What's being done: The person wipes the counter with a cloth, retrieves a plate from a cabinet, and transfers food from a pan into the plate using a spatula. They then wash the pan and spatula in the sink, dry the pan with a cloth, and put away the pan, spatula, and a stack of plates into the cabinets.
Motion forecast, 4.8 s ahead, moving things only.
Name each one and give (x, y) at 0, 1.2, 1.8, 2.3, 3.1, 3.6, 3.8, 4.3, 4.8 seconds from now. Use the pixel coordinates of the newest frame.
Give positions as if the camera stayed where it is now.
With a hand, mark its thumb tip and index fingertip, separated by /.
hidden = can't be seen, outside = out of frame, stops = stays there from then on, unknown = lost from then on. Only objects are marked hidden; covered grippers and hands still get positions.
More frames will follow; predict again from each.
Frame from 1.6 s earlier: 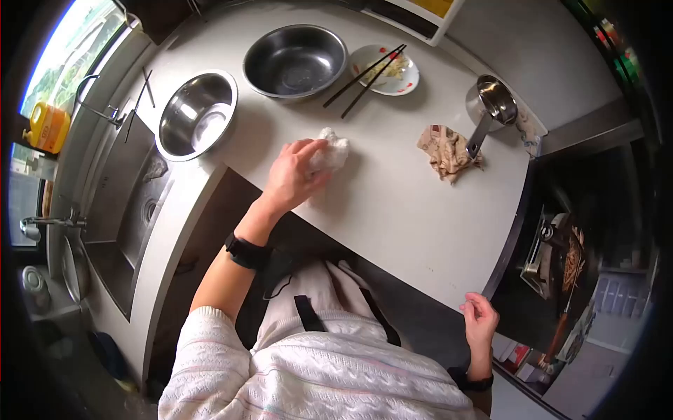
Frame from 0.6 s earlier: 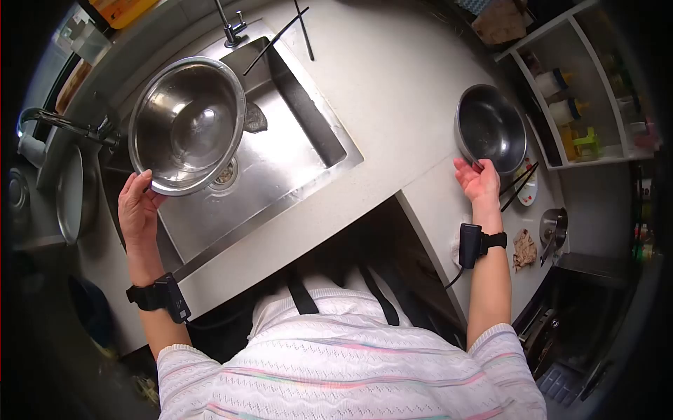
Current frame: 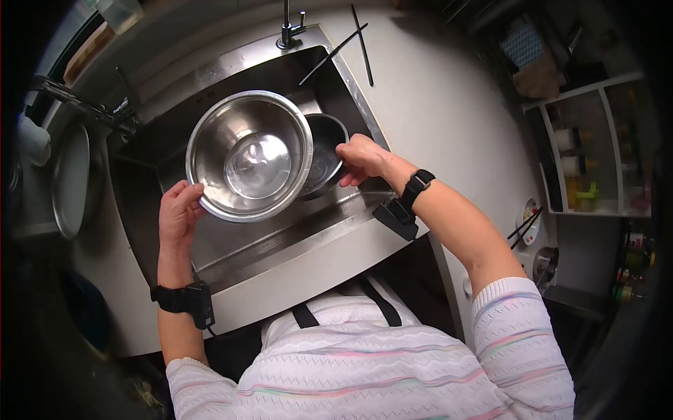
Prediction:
white cloth: (468, 286) (468, 286) (468, 286) (477, 253) (519, 316) (478, 338) (483, 318) (483, 304) (394, 196)
brown stained rag: (519, 283) (519, 283) (520, 280) (504, 271) (526, 327) (485, 357) (492, 343) (484, 342) (415, 195)
shiny steel bowl: (249, 155) (303, 148) (275, 143) (321, 154) (467, 113) stops
dark metal bowl: (319, 155) (302, 159) (282, 158) (310, 170) (438, 110) (456, 133) stops
left hand: (200, 183)/(198, 188) (254, 156)/(256, 144) (229, 165)/(230, 160) (244, 172)/(261, 152) (413, 110)/(434, 100) (471, 211)/(468, 197) (495, 297)/(504, 289) (498, 311)/(504, 305) (415, 228)/(419, 192)
right hand: (342, 155)/(343, 165) (500, 290)/(500, 283) (511, 284)/(518, 281) (480, 272)/(498, 264) (521, 323)/(526, 322) (484, 347)/(485, 346) (489, 334)/(491, 334) (485, 343)/(490, 342) (408, 224)/(421, 212)

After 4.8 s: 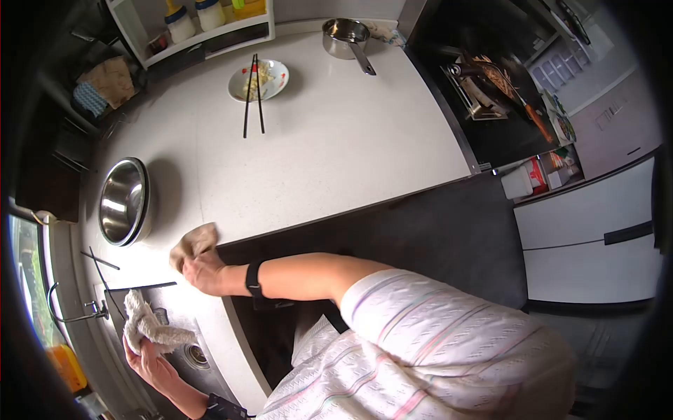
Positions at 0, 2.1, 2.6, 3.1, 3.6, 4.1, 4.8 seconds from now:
white cloth: (147, 323) (304, 147) stops
brown stained rag: (195, 246) (344, 146) stops
wooden cabinet door: hidden (387, 210) (430, 236) (453, 232) (454, 224) (454, 226) (400, 221)
left hand: (145, 339)/(132, 322) (229, 410)/(206, 394) (358, 265)/(354, 260) (341, 192)/(340, 194) (323, 192)/(319, 190) (329, 182)/(327, 178) (330, 334)/(333, 336)
right hand: (202, 276)/(195, 259) (352, 236)/(349, 223) (431, 296)/(430, 279) (469, 274)/(472, 265) (481, 264)/(482, 257) (480, 266)/(481, 258) (379, 274)/(376, 251)

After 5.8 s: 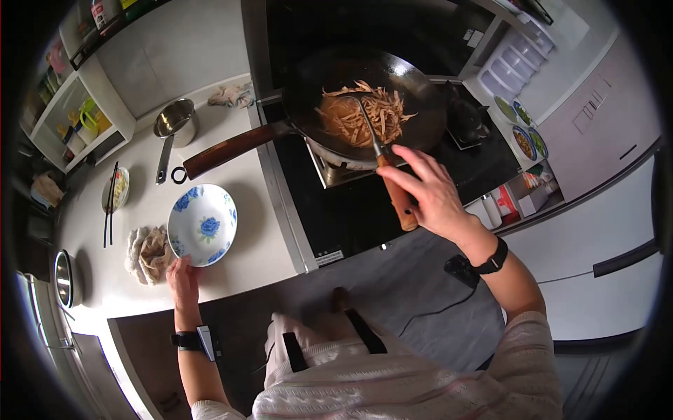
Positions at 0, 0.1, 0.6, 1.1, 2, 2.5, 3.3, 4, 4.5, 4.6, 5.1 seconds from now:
metal spatula with wooden handle: (379, 152) (378, 148) (465, 100) (439, 107) (451, 72) (430, 96) (464, 96) (429, 110) (431, 110) (438, 96) (394, 72)
stir-fried food strips: (364, 115) (364, 115) (364, 115) (348, 116) (345, 103) (343, 111) (347, 109) (339, 101) (332, 103) (336, 99) (341, 103)
left hand: (185, 257)/(189, 263) (178, 254)/(186, 267) (173, 189)/(173, 175) (182, 172)/(185, 158) (183, 171)/(184, 159) unknown
right hand: (406, 202)/(390, 171) (391, 198)/(384, 180) (496, 96)/(493, 95) (478, 103)/(474, 101) (484, 51)/(479, 53) (479, 75)/(471, 75) (497, 67)/(492, 72) (461, 124)/(459, 114) (474, 94)/(466, 97) (479, 82)/(471, 84) (427, 73)/(424, 66)

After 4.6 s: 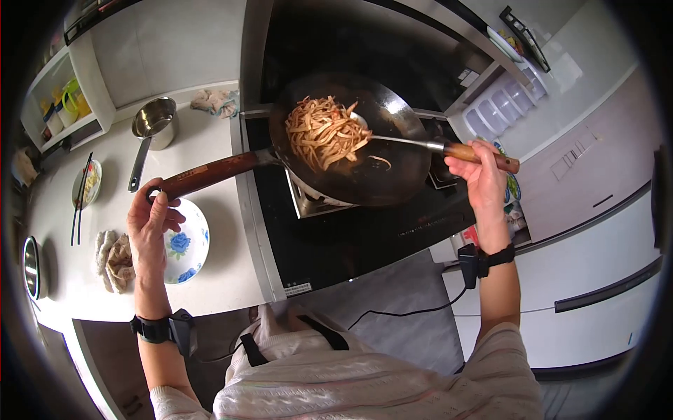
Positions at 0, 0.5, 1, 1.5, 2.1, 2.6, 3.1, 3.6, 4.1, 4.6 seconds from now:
metal spatula with wooden handle: (429, 145) (391, 117) (420, 127) (459, 130) (429, 114) (416, 139) (391, 116) (409, 116) (396, 90) (481, 118)
stir-fried food strips: (325, 132) (331, 140) (338, 149) (339, 148) (332, 140) (330, 149) (336, 144) (353, 153) (352, 152) (345, 144)
right hand: (476, 144)/(466, 142) (429, 132)/(427, 124) (450, 155)/(449, 147) (498, 131)/(494, 128) (465, 116)/(462, 114) (465, 148)/(462, 144) (431, 132)/(430, 124) (464, 94)/(457, 90) (435, 61)/(430, 63) (516, 93)/(512, 95)

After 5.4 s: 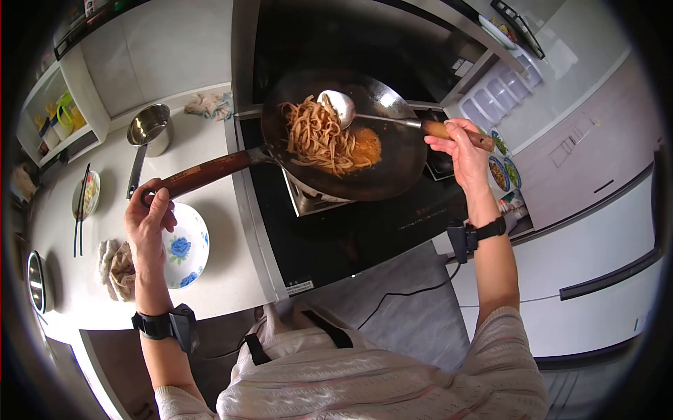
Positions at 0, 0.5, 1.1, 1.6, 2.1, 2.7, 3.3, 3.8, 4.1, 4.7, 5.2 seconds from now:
metal spatula with wooden handle: (410, 123) (430, 146) (458, 123) (450, 113) (405, 95) (392, 109) (403, 96) (464, 121) (441, 114) (430, 133) (400, 98)
stir-fried food strips: (324, 136) (329, 141) (329, 140) (324, 134) (316, 136) (342, 152) (342, 142) (340, 138) (324, 135) (330, 152) (335, 149)
right hand: (455, 122)/(450, 120) (474, 146)/(470, 146) (492, 98)/(487, 105) (487, 96)/(482, 96) (438, 101)/(436, 96) (447, 86)/(440, 84) (453, 66)/(444, 66) (497, 97)/(495, 101) (480, 106)/(476, 103) (481, 133)/(476, 129) (433, 110)/(432, 104)

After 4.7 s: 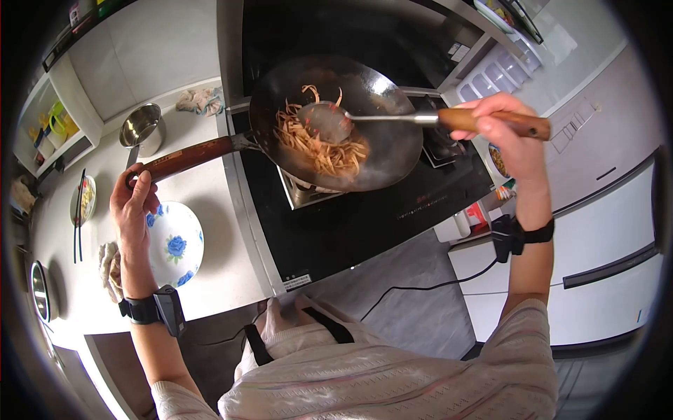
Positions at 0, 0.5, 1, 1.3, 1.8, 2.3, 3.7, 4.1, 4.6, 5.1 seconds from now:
white plate with blue flowers: (175, 245) (175, 245) (175, 245) (175, 245) (171, 248) (206, 240) (208, 234) stops
metal spatula with wooden handle: (423, 118) (389, 82) (400, 92) (397, 85) (426, 132) (440, 126) (433, 132) (435, 144) (417, 124) (472, 107)
stir-fried food strips: (322, 142) (329, 138) (329, 138) (329, 138) (333, 138) (325, 127) (326, 136) stops
left hand: (143, 172)/(144, 165) (145, 175)/(140, 164) (144, 239)/(131, 224) (137, 283)/(125, 277) (160, 276)/(156, 264) (185, 263)/(184, 249) (144, 186)/(143, 175) stops
right hand: (478, 116)/(472, 111) (426, 93)/(424, 87) (449, 69)/(438, 67) (443, 66)/(432, 66) (478, 126)/(470, 120) (496, 125)/(491, 118) (481, 133)/(477, 130) (478, 145)/(476, 142) (462, 128)/(460, 125) (508, 73)/(504, 80)

